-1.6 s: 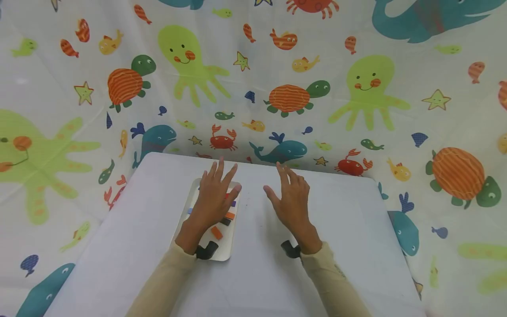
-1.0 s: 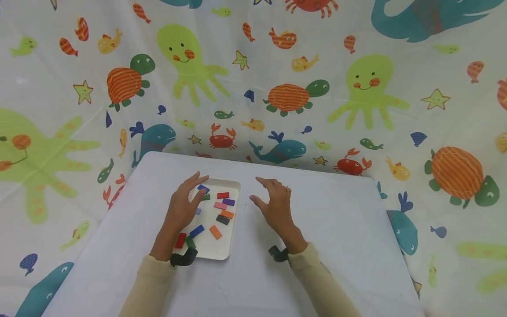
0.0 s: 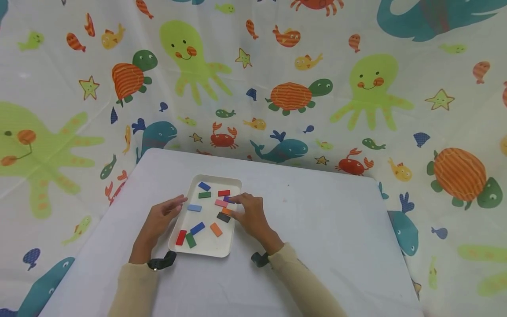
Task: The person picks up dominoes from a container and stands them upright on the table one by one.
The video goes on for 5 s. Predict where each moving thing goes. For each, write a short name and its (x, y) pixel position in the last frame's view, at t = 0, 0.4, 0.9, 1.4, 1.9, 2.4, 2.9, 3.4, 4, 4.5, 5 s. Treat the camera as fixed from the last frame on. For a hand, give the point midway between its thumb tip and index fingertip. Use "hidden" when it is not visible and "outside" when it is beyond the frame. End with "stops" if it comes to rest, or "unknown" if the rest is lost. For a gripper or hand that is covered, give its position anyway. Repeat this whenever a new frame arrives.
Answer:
orange domino: (226, 211) (226, 211) (226, 211) (223, 211) (220, 211) (220, 211) (219, 208) (225, 194) (241, 182) (248, 182) (249, 185)
right hand: (223, 206) (218, 206) (216, 207) (215, 209) (214, 209) (215, 211) (213, 208) (219, 194) (236, 182) (244, 182) (246, 186)

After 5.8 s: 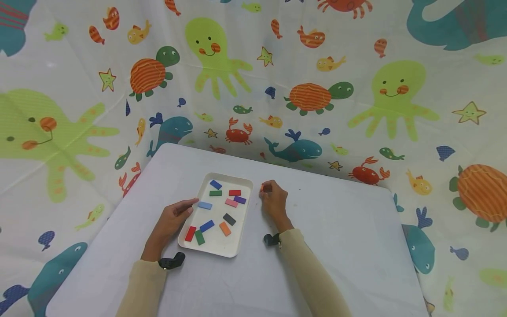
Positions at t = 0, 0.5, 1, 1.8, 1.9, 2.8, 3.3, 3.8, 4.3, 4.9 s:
black domino: (229, 219) (229, 219) (229, 219) (229, 219) (229, 219) (229, 217) (229, 217) (229, 213) (231, 203) (240, 195)
right hand: (258, 188) (258, 185) (250, 184) (227, 204) (226, 206) (221, 217) (221, 217) (221, 213) (224, 204) (233, 194)

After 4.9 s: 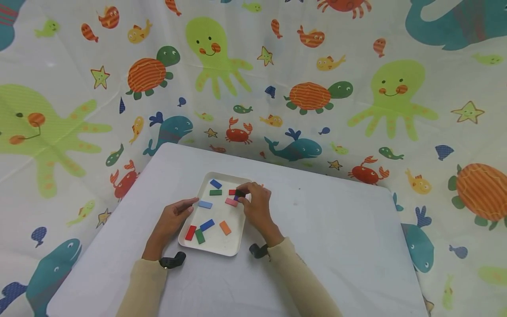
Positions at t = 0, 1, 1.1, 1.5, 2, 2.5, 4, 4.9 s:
black domino: (240, 194) (262, 182) (263, 182) (268, 183) (269, 186) (269, 188) stops
right hand: (233, 193) (257, 181) (258, 180) (264, 181) (266, 185) (266, 188) (263, 184) (243, 191)

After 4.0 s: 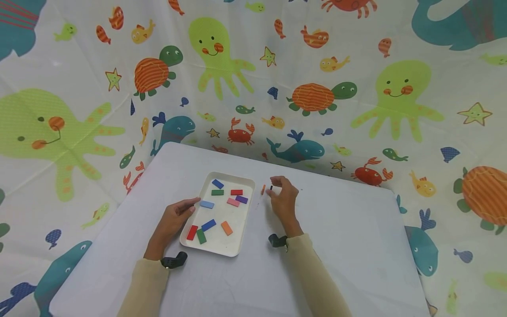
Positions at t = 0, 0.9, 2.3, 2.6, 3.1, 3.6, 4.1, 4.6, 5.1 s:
orange domino: (227, 228) (227, 228) (227, 228) (227, 228) (225, 227) (224, 226) (227, 217) (234, 206) (243, 198)
right hand: (265, 184) (244, 189) (219, 218) (218, 222) (218, 227) (217, 224) (220, 217) (226, 207) (235, 199)

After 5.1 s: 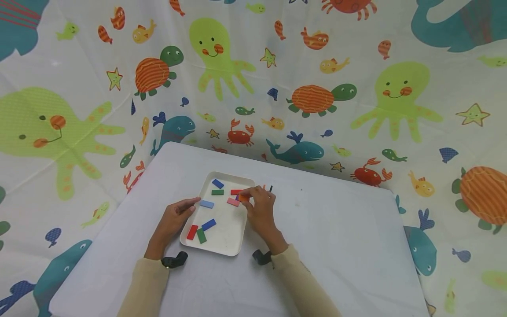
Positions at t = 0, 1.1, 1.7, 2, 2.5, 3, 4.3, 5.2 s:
orange domino: (243, 198) (263, 185) (277, 182) (279, 184) (280, 186) (280, 189) (280, 190) hidden
right hand: (235, 198) (258, 184) (273, 181) (274, 182) (275, 186) (276, 189) (277, 189) (265, 179)

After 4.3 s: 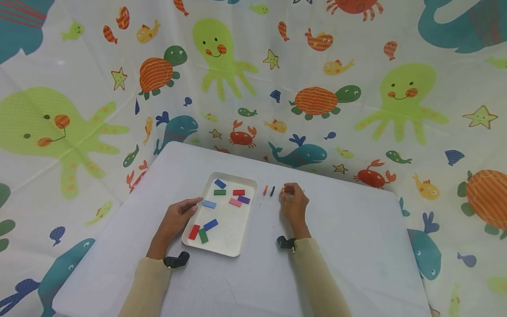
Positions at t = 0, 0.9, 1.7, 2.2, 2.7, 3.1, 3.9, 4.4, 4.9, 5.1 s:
right hand: (279, 189) (267, 179) (244, 182) (235, 186) (231, 188) (229, 189) (228, 194) (226, 192) (228, 188) (229, 187)

